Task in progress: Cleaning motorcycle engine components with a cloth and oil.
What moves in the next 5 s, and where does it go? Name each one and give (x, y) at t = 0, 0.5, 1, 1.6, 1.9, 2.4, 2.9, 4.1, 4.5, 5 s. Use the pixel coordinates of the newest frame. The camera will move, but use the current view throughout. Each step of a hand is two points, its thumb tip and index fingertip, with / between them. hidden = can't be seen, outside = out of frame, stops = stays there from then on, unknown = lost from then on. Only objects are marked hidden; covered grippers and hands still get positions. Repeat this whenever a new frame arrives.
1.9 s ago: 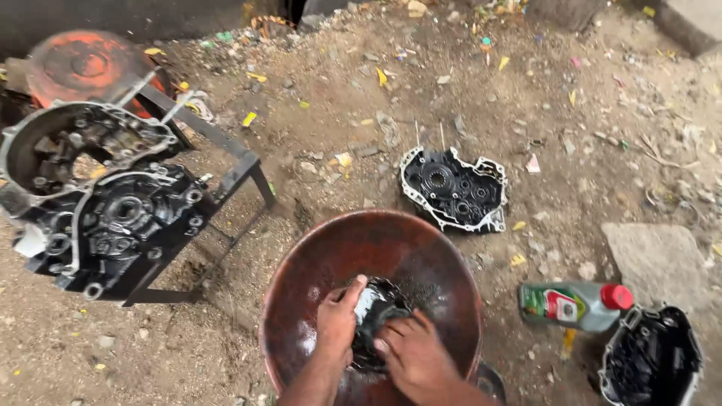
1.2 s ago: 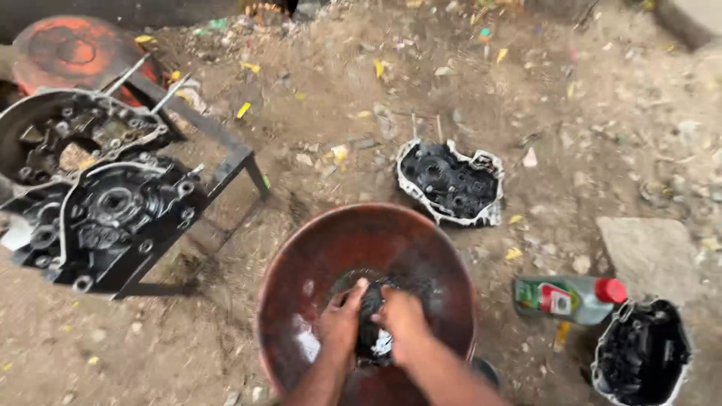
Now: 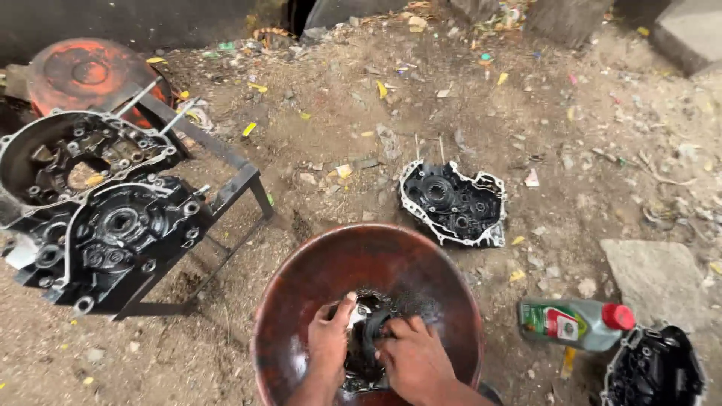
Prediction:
round metal clutch basket with gear teeth: (367, 333) (365, 340) (362, 333) (368, 330) (397, 315) (377, 350) (375, 341) (369, 323) (371, 311) (368, 314)
dark grey cleaning cloth: (379, 327) (365, 330) (360, 313) (369, 308) (382, 313) (403, 320) (387, 313) (372, 283) (386, 278) (381, 282)
left hand: (349, 294)/(351, 300) (353, 292)/(347, 299) (350, 296)/(348, 297) (341, 293)/(351, 298) (352, 297)/(355, 302) (342, 299)/(381, 310) (351, 296)/(372, 302) (349, 277)/(359, 291) (369, 276)/(365, 283) (355, 276)/(354, 290)
right hand: (385, 353)/(382, 342) (365, 347)/(360, 345) (372, 317)/(372, 311) (361, 321)/(364, 307) (431, 300)/(419, 291) (424, 300)/(405, 298) (371, 336)/(381, 308) (353, 283)/(370, 273) (378, 266)/(391, 260) (370, 285)/(382, 270)

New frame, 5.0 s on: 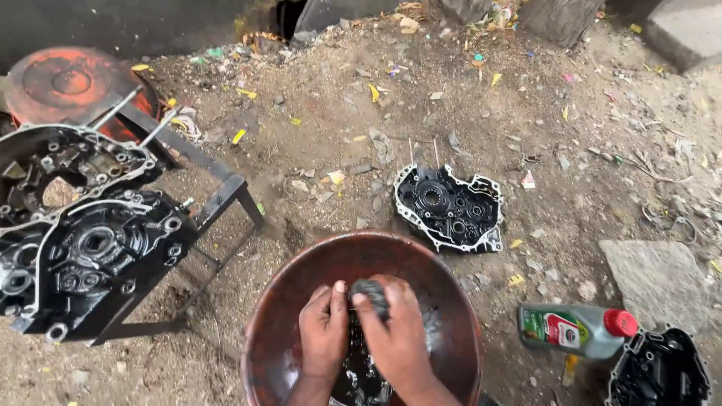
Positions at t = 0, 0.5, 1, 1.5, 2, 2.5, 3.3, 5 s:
round metal clutch basket with gear teeth: (358, 330) (353, 329) (366, 324) (360, 323) (355, 325) (383, 317) (365, 334) hidden
dark grey cleaning cloth: (370, 298) (356, 291) (417, 281) (389, 276) (359, 286) (414, 282) (374, 306) (380, 294)
left hand: (344, 290)/(343, 305) (324, 287)/(338, 295) (312, 297)/(338, 295) (338, 305)/(344, 283) (305, 285)/(342, 290) (341, 287)/(359, 289) (331, 294)/(349, 299) unknown
right hand: (358, 301)/(371, 285) (348, 284)/(358, 276) (394, 286)/(414, 268) (367, 288)/(383, 262) (343, 292)/(349, 273) (420, 273)/(413, 271) (363, 327)/(359, 314) (373, 302)/(381, 288)

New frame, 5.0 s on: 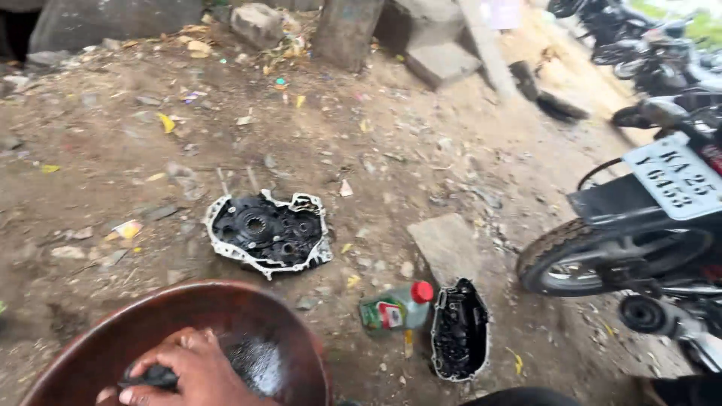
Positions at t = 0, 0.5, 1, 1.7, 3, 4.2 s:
dark grey cleaning cloth: (151, 379) (144, 398) outside (148, 349) (99, 400) (212, 370)

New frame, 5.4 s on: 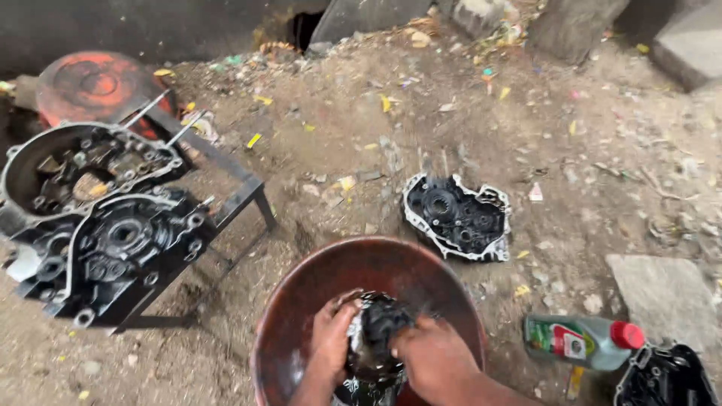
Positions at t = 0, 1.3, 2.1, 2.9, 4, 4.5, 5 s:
round metal clutch basket with gear teeth: (372, 336) (385, 343) (385, 337) (391, 340) (390, 346) (395, 343) (393, 337)
dark grey cleaning cloth: (386, 324) (399, 330) (391, 329) (403, 327) (401, 331) (408, 331) (394, 330)
left hand: (354, 301)/(359, 291) (381, 311)/(380, 300) (380, 307)/(380, 295) (387, 311)/(387, 301) (389, 320)/(389, 309) (390, 321)/(387, 306) (380, 311)/(379, 295)
right hand: (405, 341)/(398, 336) (397, 321)/(387, 318) (395, 342)/(382, 341) (411, 315)/(403, 331) (409, 309)/(414, 334) (427, 321)/(425, 325) (406, 335)/(397, 335)

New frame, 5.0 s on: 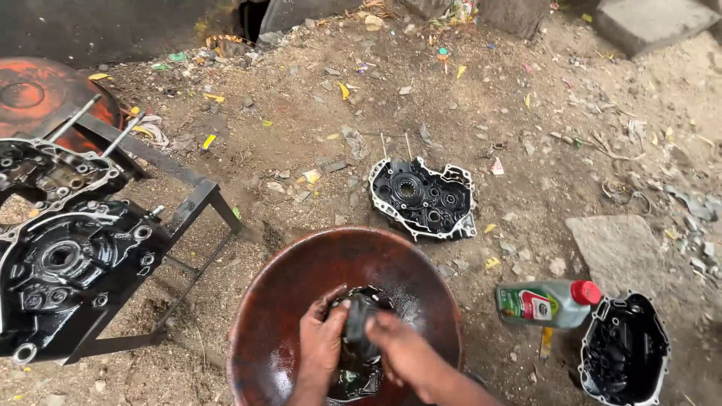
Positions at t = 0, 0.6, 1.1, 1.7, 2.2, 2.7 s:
dark grey cleaning cloth: (361, 323) (362, 328) (378, 331) (380, 310) (368, 333) (365, 321)
right hand: (373, 326)/(365, 326) (368, 344)/(370, 349) (373, 339)/(379, 343) (376, 318)/(380, 319) (371, 315)/(364, 321) (381, 337)/(377, 308)

